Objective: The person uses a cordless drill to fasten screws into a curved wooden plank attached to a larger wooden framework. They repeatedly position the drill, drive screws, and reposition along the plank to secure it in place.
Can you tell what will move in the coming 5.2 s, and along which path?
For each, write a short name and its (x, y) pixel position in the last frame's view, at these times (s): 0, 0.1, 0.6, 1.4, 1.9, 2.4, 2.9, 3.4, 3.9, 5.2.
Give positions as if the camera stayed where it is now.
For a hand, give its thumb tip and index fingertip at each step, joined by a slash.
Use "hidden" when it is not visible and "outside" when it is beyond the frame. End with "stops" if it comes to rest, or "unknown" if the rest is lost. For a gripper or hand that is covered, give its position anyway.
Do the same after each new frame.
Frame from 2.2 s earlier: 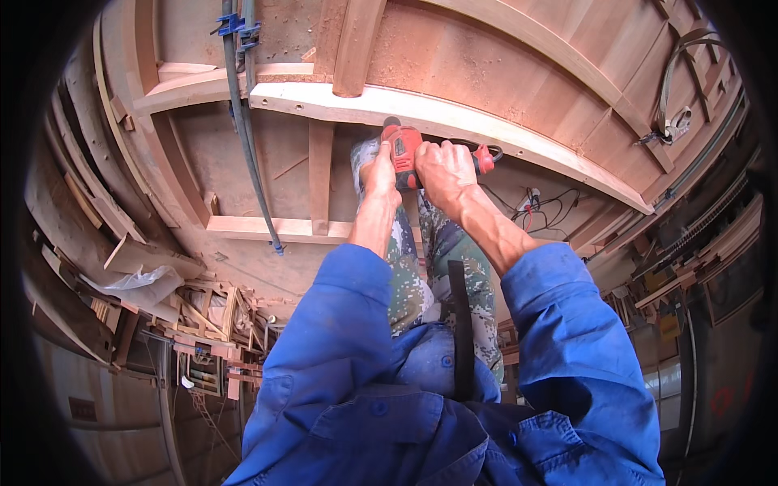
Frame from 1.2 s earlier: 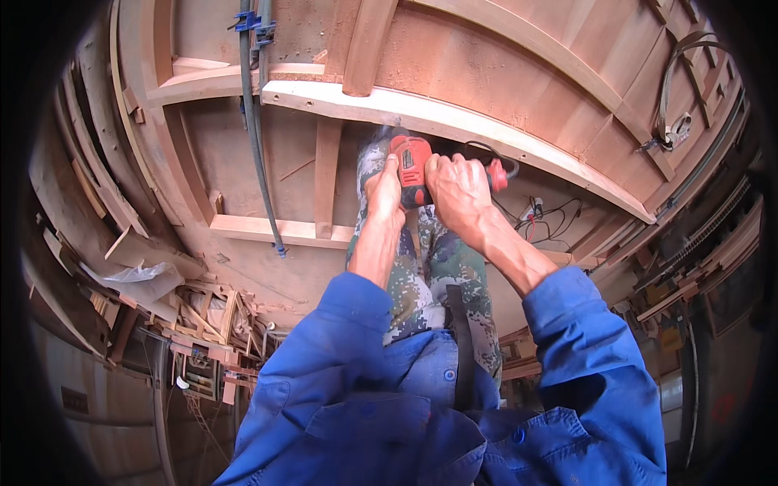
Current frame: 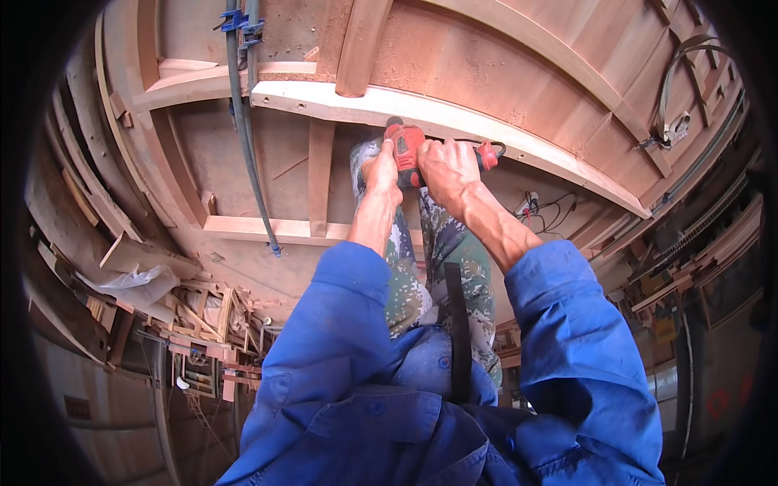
red electric drill: (407, 149) (404, 150) (412, 159) (406, 149) (407, 148) (422, 194) (450, 174) (449, 167) (445, 163) (496, 210)
left hand: (386, 140)/(395, 148) (385, 139)/(394, 147) (388, 144)/(406, 152) (383, 138)/(395, 148) (385, 138)/(398, 147) (397, 181)/(418, 180) (430, 146)/(446, 146) (443, 152)/(444, 149) (431, 143)/(440, 146) (499, 197)/(495, 189)
right hand: (437, 173)/(434, 158) (436, 173)/(433, 157) (448, 181)/(445, 165) (438, 169)/(433, 155) (438, 168)/(435, 156) (468, 224)/(457, 200) (478, 213)/(473, 169) (473, 213)/(473, 183) (466, 206)/(466, 167) (503, 256)/(515, 225)

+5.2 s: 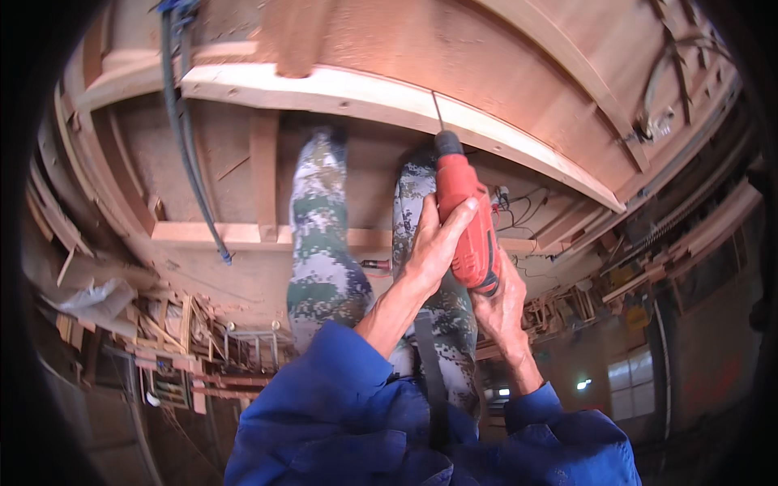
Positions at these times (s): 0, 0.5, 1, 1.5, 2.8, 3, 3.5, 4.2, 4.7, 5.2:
red electric drill: (467, 219) (512, 248) (513, 245) (512, 242) (502, 198) (500, 191) stops
left hand: (472, 203)/(465, 191) (516, 231)/(509, 224) (523, 229)/(513, 225) (523, 228)/(508, 223) (503, 188)/(481, 188) (498, 180)/(477, 188) (486, 174)/(480, 181) (485, 174)/(480, 179) (482, 174)/(472, 176) (487, 174)/(485, 180)
right hand: (475, 275)/(490, 236) (512, 284)/(524, 255) (510, 283)/(525, 252) (512, 280)/(523, 254) (512, 239)/(519, 225) (506, 237)/(515, 220) (510, 226)/(518, 200) (518, 216)/(521, 201) stops

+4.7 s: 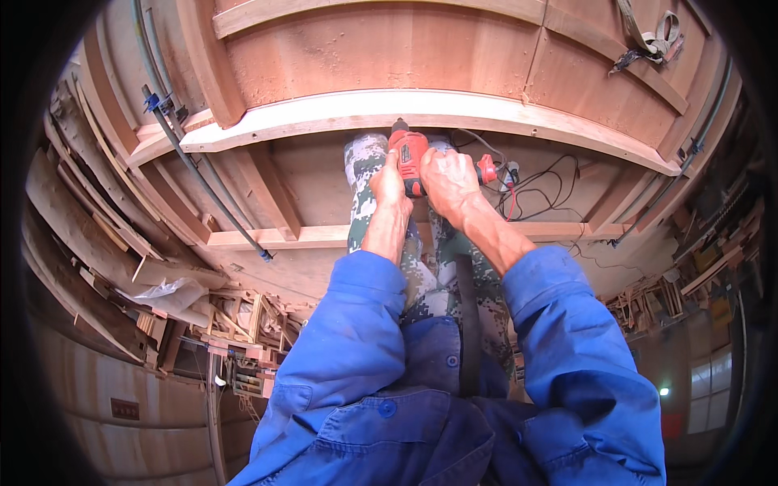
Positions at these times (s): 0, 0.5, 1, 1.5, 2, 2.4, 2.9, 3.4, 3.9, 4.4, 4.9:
right hand: (438, 180)/(438, 158) (437, 180)/(437, 160) (444, 194)/(442, 175) (439, 175)/(439, 158) (441, 174)/(440, 158) (440, 172)/(438, 154) (444, 180)/(441, 163) (439, 168)/(437, 154) (440, 173)/(438, 159) stops

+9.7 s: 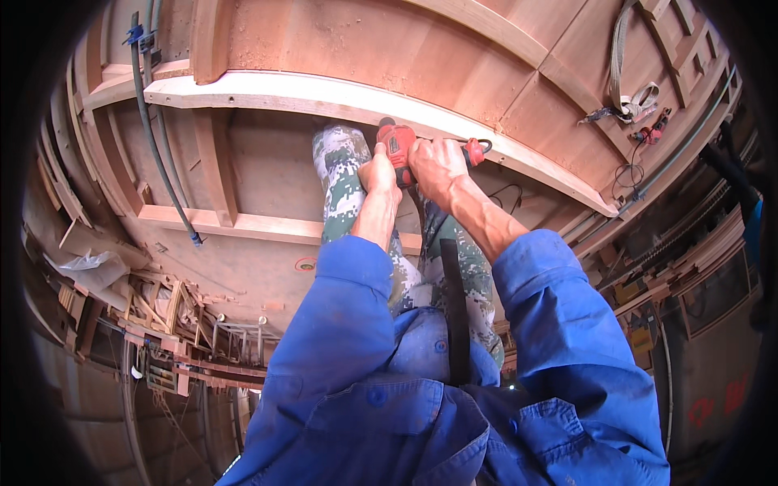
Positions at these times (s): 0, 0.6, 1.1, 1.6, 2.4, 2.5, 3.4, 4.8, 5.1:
red electric drill: (397, 151) (402, 170) (394, 149) (398, 148) (403, 163) (409, 170) (397, 147) (499, 281) (506, 242)
left hand: (380, 142)/(390, 150) (380, 158)/(399, 165) (374, 140)/(388, 148) (379, 142)/(392, 147) (380, 158)/(401, 164) (385, 163)/(406, 170) (377, 143)/(389, 150) (512, 258)/(509, 262) (516, 216)/(514, 222)
right hand: (425, 174)/(425, 160) (437, 191)/(434, 175) (420, 167)/(419, 157) (426, 171)/(426, 155) (437, 187)/(434, 172) (445, 191)/(440, 172) (419, 169)/(422, 162) (492, 314)/(510, 291) (503, 273)/(515, 253)

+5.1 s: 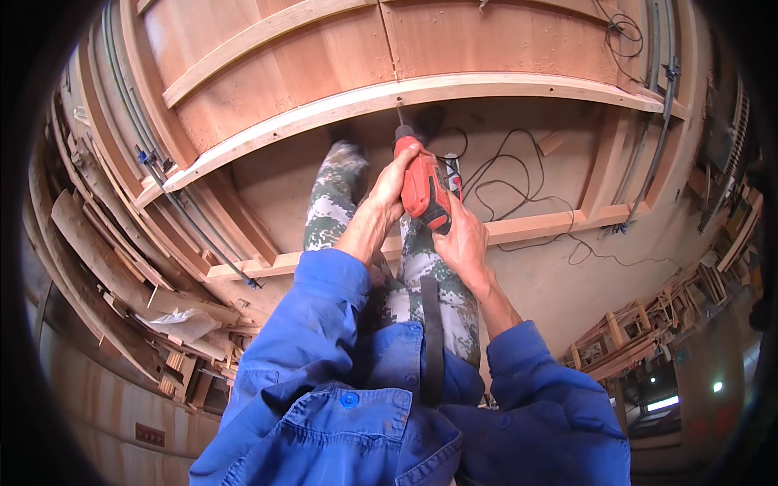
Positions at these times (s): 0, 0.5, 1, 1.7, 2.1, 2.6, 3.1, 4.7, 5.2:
red electric drill: (421, 182) (420, 158) (427, 153) (426, 147) (441, 142) (429, 119) (420, 125) (413, 123) (410, 125)
left hand: (415, 146)/(429, 155) (415, 125)/(425, 136) (415, 119)/(430, 128) (424, 137)/(423, 139) (437, 136)/(418, 143) (414, 106)/(422, 116) (402, 117)/(415, 124) (398, 125)/(410, 126) (395, 127)/(406, 128)
right hand: (440, 224)/(444, 191) (437, 204)/(440, 171) (450, 193)/(452, 158) (470, 179)/(455, 144) (490, 170)/(467, 136) (463, 134)/(456, 121) (451, 142)/(447, 125) (445, 135)/(441, 120) (438, 137)/(437, 126)

